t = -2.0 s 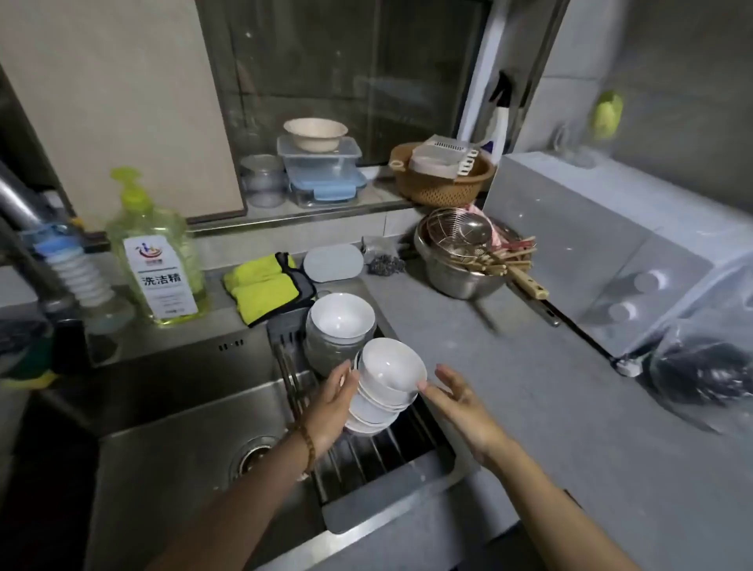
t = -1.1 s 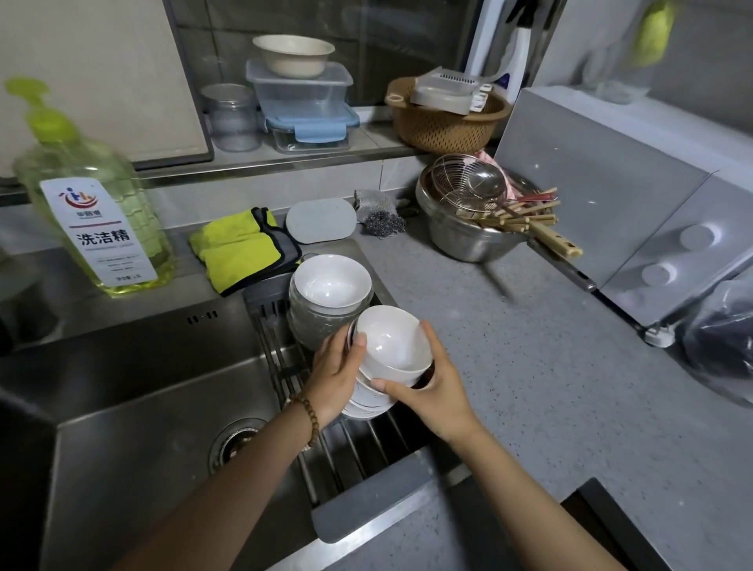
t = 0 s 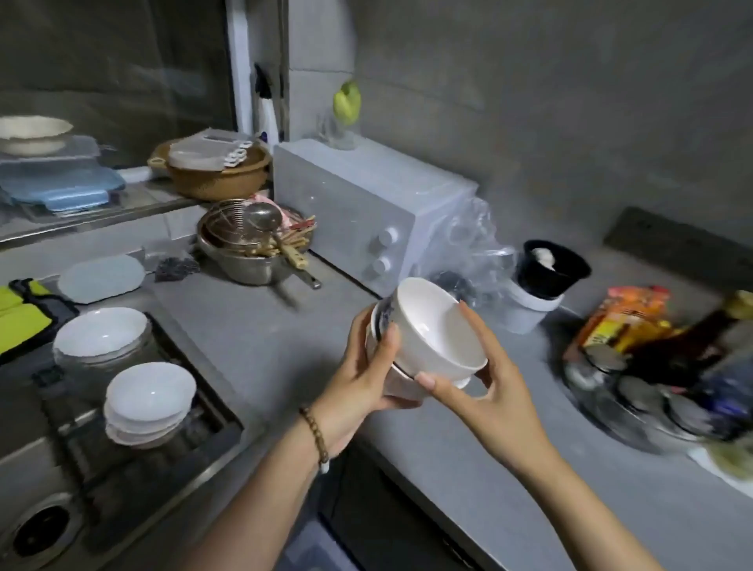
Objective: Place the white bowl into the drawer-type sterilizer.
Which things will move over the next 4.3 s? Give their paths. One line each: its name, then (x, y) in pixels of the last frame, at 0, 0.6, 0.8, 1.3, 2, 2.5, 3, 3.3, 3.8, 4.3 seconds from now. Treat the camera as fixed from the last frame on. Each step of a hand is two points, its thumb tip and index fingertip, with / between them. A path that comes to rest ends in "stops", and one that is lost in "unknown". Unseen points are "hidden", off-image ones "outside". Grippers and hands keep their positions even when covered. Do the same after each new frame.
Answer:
white bowl with blue pattern: (435, 332) outside hidden hidden hidden outside outside outside outside outside
white ceramic bowl: (397, 365) outside hidden hidden hidden outside outside outside outside outside
left hand: (405, 331)/(401, 301) outside unknown
right hand: (414, 376)/(449, 305) outside unknown

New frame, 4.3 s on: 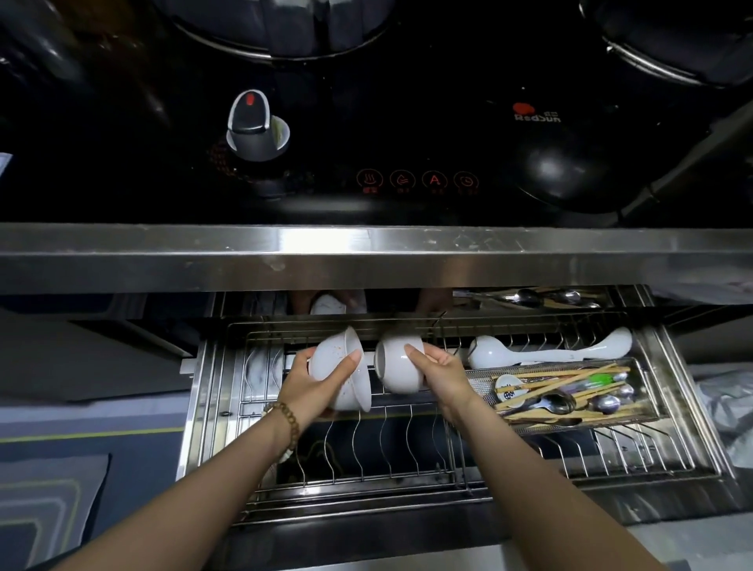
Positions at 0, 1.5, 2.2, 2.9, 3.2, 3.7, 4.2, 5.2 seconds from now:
white ceramic bowl: (341, 370) (373, 358) stops
left hand: (363, 352)/(329, 348) (380, 358)/(352, 346) (353, 356)/(337, 352) unknown
right hand: (403, 349)/(402, 346) (384, 369)/(389, 375) (408, 375)/(411, 367) unknown

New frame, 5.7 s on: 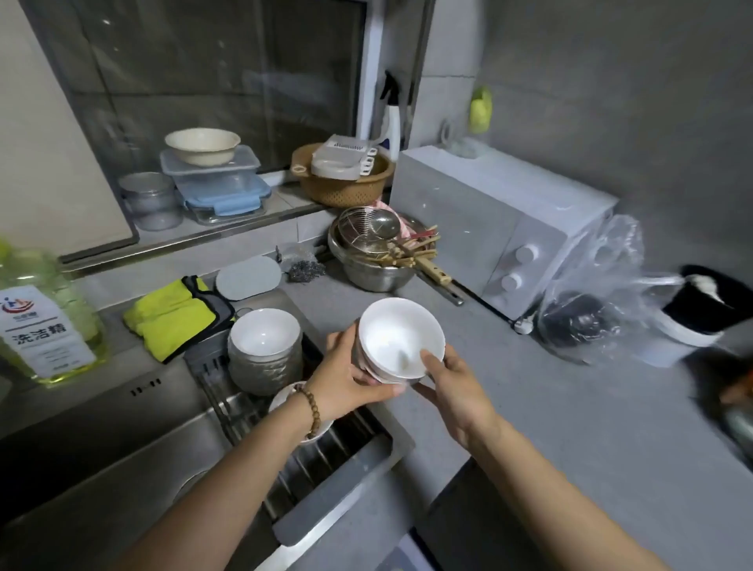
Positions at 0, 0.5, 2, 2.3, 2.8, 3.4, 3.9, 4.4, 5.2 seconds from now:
white ceramic bowl: (400, 338) outside hidden hidden outside outside outside outside outside
white ceramic bowl: (388, 370) outside hidden hidden outside outside outside outside outside
left hand: (400, 385)/(369, 317) outside unknown
right hand: (421, 351)/(417, 335) outside unknown

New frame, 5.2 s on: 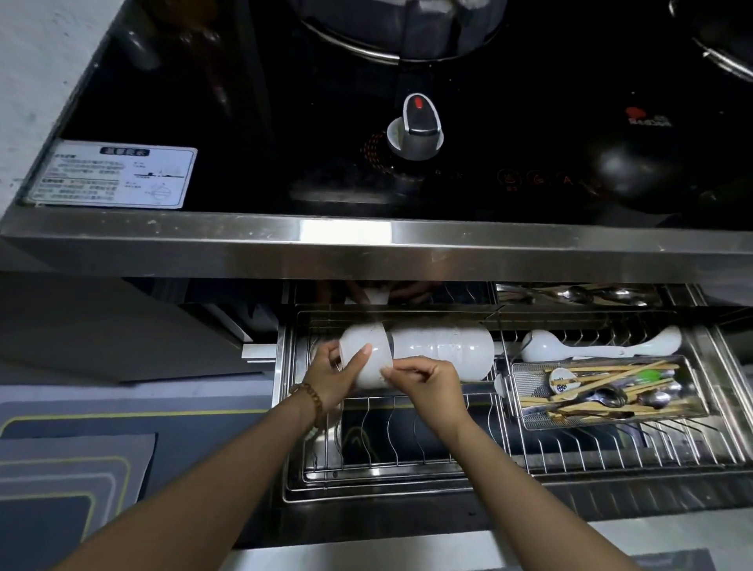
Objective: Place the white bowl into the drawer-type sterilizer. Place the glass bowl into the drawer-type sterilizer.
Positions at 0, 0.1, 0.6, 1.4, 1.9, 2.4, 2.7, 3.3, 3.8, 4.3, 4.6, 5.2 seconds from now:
white ceramic bowl: (366, 354) (371, 354) (384, 354) stops
left hand: (369, 349)/(348, 345) (378, 346)/(355, 344) (391, 347)/(367, 339) (359, 361)/(357, 348) unknown
right hand: (380, 372)/(382, 369) (384, 373)/(386, 370) (395, 360)/(402, 361) (419, 367)/(417, 353) unknown

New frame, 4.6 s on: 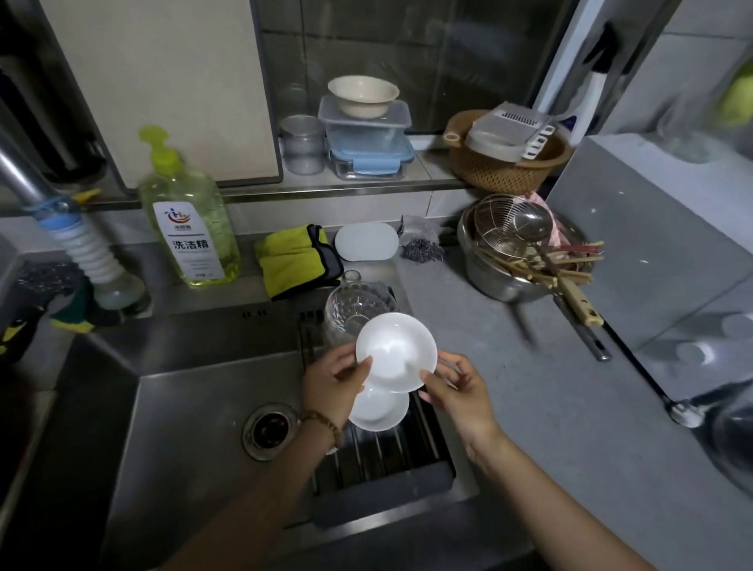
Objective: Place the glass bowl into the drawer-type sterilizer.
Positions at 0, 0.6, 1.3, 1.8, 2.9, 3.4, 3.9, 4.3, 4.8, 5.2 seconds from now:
white ceramic bowl: (378, 409) (378, 409) (374, 420) (420, 424) hidden hidden hidden hidden hidden hidden
white ceramic bowl: (395, 352) (376, 390) (376, 391) (427, 392) hidden hidden hidden hidden hidden hidden
left hand: (368, 361)/(362, 342) (350, 399)/(344, 380) (358, 406)/(353, 384) (386, 370)/(395, 362) unknown
right hand: (422, 374)/(429, 355) (398, 418)/(404, 394) (386, 408)/(397, 389) (450, 415)/(454, 384) unknown

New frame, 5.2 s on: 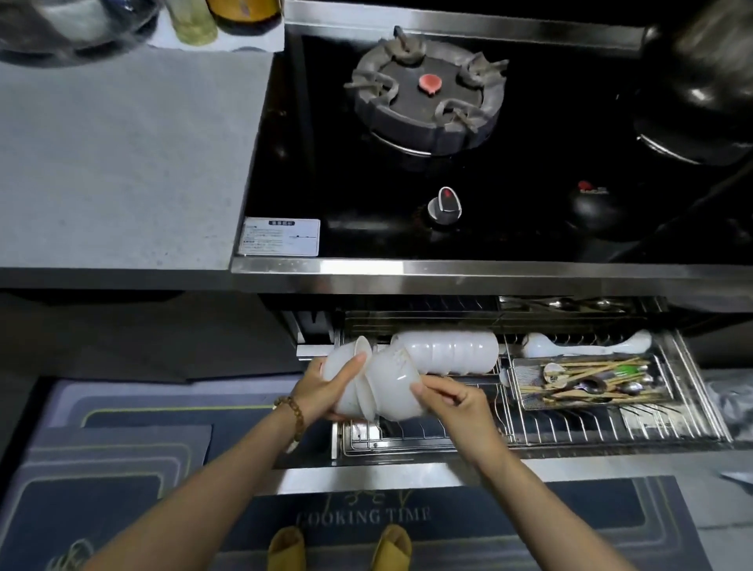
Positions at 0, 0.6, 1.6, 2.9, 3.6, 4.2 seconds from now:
white ceramic bowl: (348, 379) (334, 361) (351, 361) (367, 347) (369, 360) (369, 360)
white ceramic bowl: (394, 383) (383, 350) (391, 350) (395, 343) (395, 343) hidden
left hand: (365, 353)/(349, 362) (340, 338)/(331, 347) (357, 336)/(351, 348) (348, 359)/(330, 345) (347, 357)/(330, 346) (11, 339)/(32, 322)
right hand: (415, 392)/(410, 379) (392, 348)/(394, 344) (401, 356)/(404, 347) (377, 348)/(376, 352) (383, 360)/(389, 351) (77, 319)/(107, 266)

